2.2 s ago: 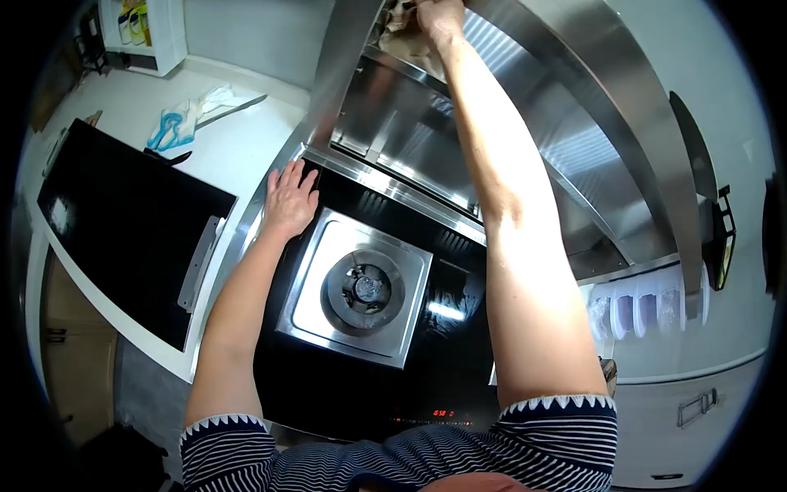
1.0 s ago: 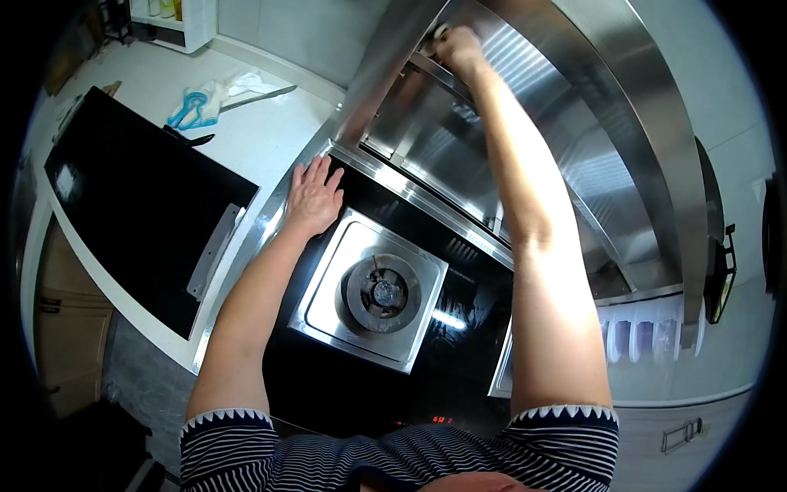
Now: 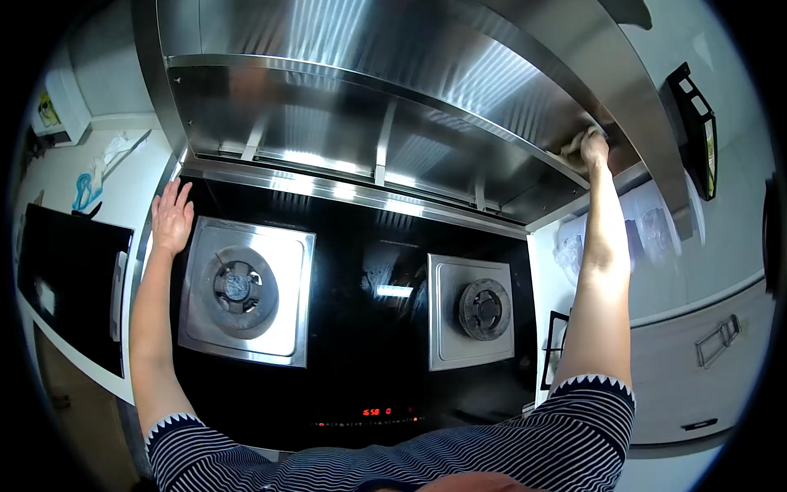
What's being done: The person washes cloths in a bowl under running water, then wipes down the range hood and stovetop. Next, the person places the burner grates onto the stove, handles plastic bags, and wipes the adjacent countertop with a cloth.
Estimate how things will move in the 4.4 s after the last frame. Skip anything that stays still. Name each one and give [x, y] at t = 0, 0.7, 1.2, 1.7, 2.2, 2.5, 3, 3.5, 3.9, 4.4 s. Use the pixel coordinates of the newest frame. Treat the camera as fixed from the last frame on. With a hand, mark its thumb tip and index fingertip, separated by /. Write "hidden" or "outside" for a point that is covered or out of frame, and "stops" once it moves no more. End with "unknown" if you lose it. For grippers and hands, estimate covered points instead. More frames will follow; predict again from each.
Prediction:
beige cleaning cloth: [579, 146] [283, 39] [236, 9] [220, 49] [595, 183] [518, 238] [297, 190] [338, 197] [193, 175] [171, 367]
left hand: [187, 206]/[186, 184] [189, 205]/[184, 185] [186, 204]/[183, 185] [189, 205]/[186, 184] [196, 204]/[193, 182] [195, 204]/[193, 182] [193, 205]/[190, 183] [193, 204]/[188, 183] [138, 205]/[139, 186] [95, 325]/[94, 308]
right hand: [579, 128]/[581, 130] [283, 44]/[289, 48] outside [222, 65]/[224, 57] [593, 198]/[599, 198] [523, 226]/[521, 226] [252, 200]/[255, 200] [325, 209]/[320, 192] [181, 185]/[175, 168] [178, 406]/[160, 391]

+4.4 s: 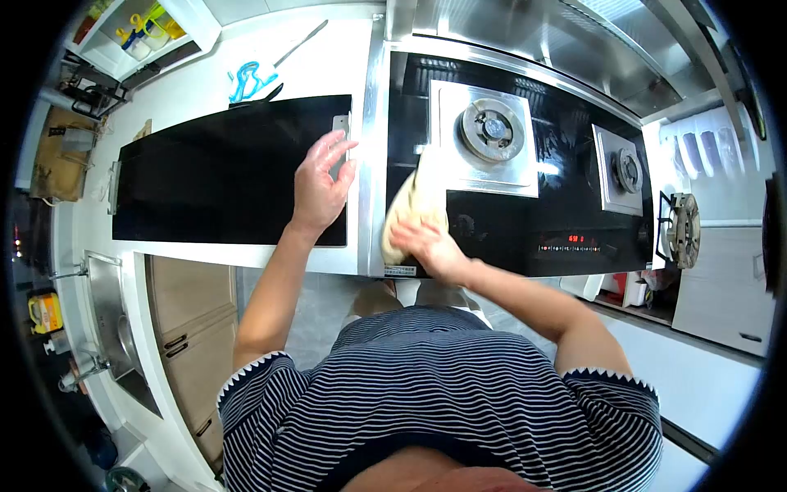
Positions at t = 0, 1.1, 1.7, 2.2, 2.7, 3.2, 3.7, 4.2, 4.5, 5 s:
beige cleaning cloth: [416, 209] [436, 82] [534, 143] [564, 169] [600, 198] [475, 210] [436, 193] [277, 255] [280, 178] [134, 202]
left hand: [351, 164]/[354, 144] [453, 111]/[448, 86] [564, 161]/[543, 131] [571, 207]/[572, 173] [610, 239]/[608, 205] [498, 239]/[483, 205] [482, 220]/[456, 186] [287, 274]/[288, 261] [309, 206]/[300, 177] [151, 202]/[143, 193]
right hand: [416, 252]/[396, 240] [605, 236]/[599, 231] [647, 252]/[642, 249] [655, 259]/[656, 251] [645, 245]/[651, 238] [646, 245]/[650, 238] [646, 238]/[645, 234] [515, 244]/[506, 242] [422, 208]/[421, 211] [228, 92]/[251, 86]

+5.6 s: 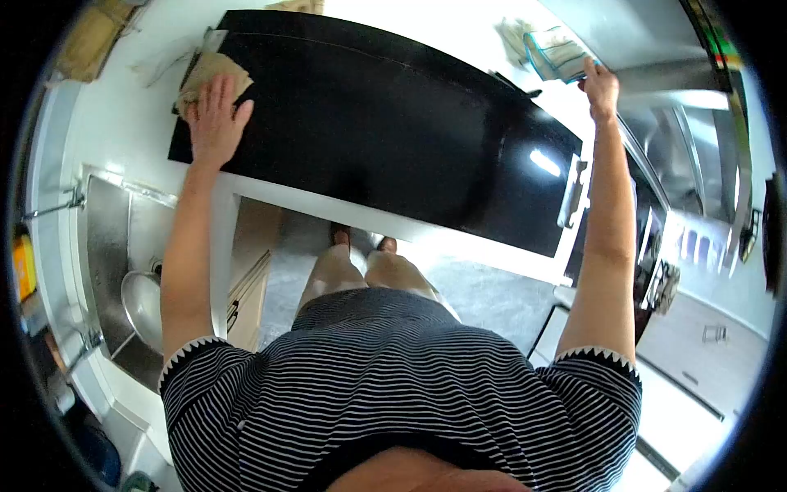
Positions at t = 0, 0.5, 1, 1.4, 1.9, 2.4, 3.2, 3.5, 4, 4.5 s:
beige cleaning cloth: [213, 81] [212, 83] [227, 97] [256, 138] [223, 141] [221, 108] [240, 27] [212, 16] outside [648, 192]
white cloth with blue trim: [553, 55] [573, 193] [509, 198] [509, 198] [509, 198] [509, 198] [572, 157] [559, 141] [637, 167] [699, 233]
black glass range hood panel: [381, 125] [381, 125] [381, 125] [381, 125] [383, 123] [385, 104] [424, 53] [399, 54] [435, 45] [592, 134]
left hand: [246, 103]/[226, 77] [246, 101]/[227, 73] [261, 117]/[242, 89] [263, 164]/[264, 141] [247, 151]/[258, 122] [241, 110]/[267, 84] [258, 0]/outside [210, 9]/outside outside [659, 177]/[671, 173]
right hand: [585, 57]/[581, 72] [640, 171]/[621, 166] [569, 195]/[570, 208] [575, 196]/[569, 211] [579, 203]/[575, 218] [596, 189]/[592, 184] [578, 154]/[584, 131] [579, 163]/[583, 142] [654, 187]/[657, 163] [700, 244]/[702, 234]

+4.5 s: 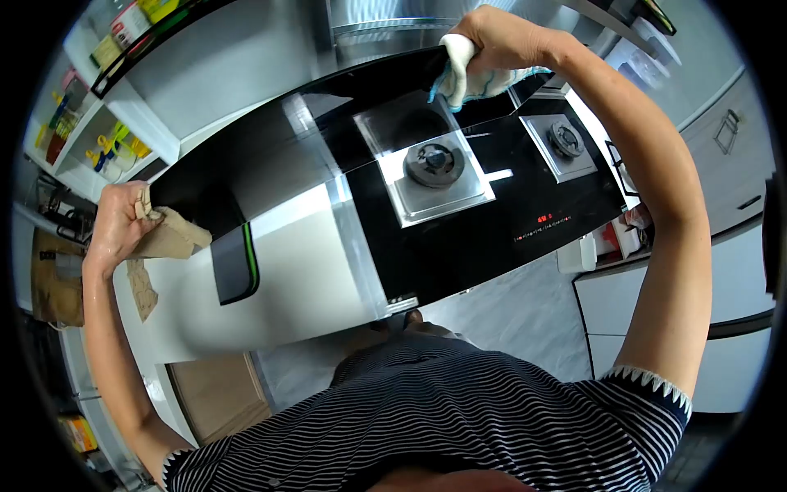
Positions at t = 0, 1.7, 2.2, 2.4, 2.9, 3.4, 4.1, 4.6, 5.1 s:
beige cleaning cloth: [168, 231] [441, 45] [420, 33] [412, 29] [394, 21] [331, 178] [300, 272] [377, 25] [441, 9]
white cloth with blue trim: [470, 74] [563, 55] [569, 50] [571, 49] [575, 46] [542, 29] [295, 180] stops
black glass range hood panel: [314, 154] [448, 60] [437, 57] [433, 55] [424, 53] stops
left hand: [153, 218]/[145, 207] [454, 17]/[442, 27] unknown
right hand: [475, 82]/[458, 68] [567, 47]/[561, 40] unknown

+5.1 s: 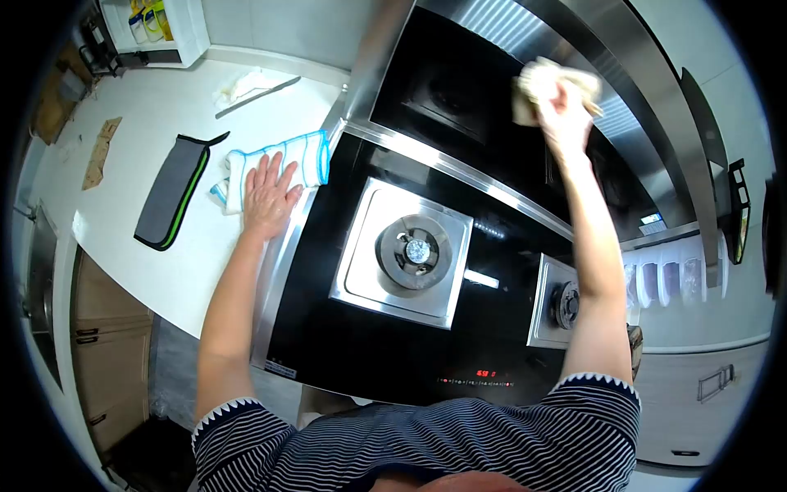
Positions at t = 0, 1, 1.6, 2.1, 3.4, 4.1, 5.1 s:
beige cleaning cloth: [553, 91] [535, 196] [603, 230] [540, 134] [409, 152] [605, 231] [707, 232]
right hand: [538, 89]/[553, 82] [518, 193]/[529, 196] [596, 227]/[601, 230] [542, 128]/[540, 132] [412, 165]/[412, 160] [615, 231]/[613, 225] [710, 236]/[713, 226]

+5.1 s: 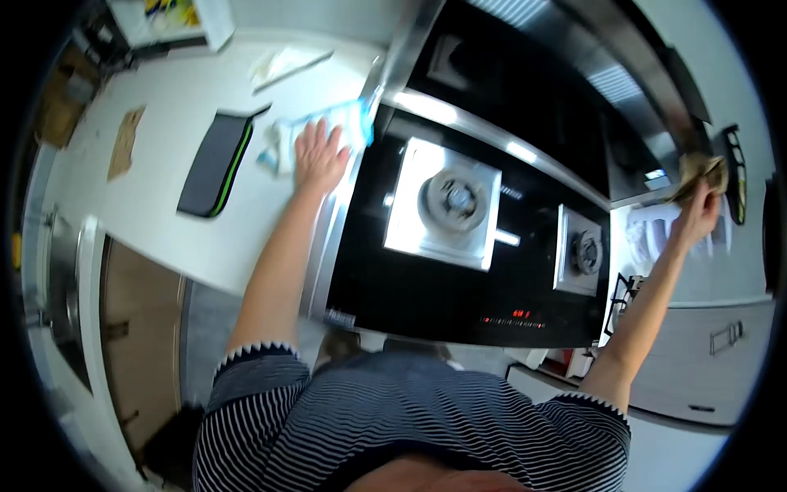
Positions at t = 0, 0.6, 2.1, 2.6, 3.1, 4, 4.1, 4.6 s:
beige cleaning cloth: [700, 176] [437, 100] [397, 142] [422, 262] [408, 266] [383, 103] [375, 103] [330, 255]
left hand: [345, 149]/[336, 125] [342, 146]/[338, 127] [409, 161]/[413, 143] [425, 283]/[438, 272] [409, 289]/[427, 269] [391, 116]/[396, 99] [384, 115]/[387, 98] [343, 283]/[349, 253]
right hand: [702, 179]/[704, 172] [444, 107]/[449, 101] [442, 291]/[461, 276] [444, 306]/[456, 290] [484, 391]/[485, 383] [448, 292]/[466, 272] stops

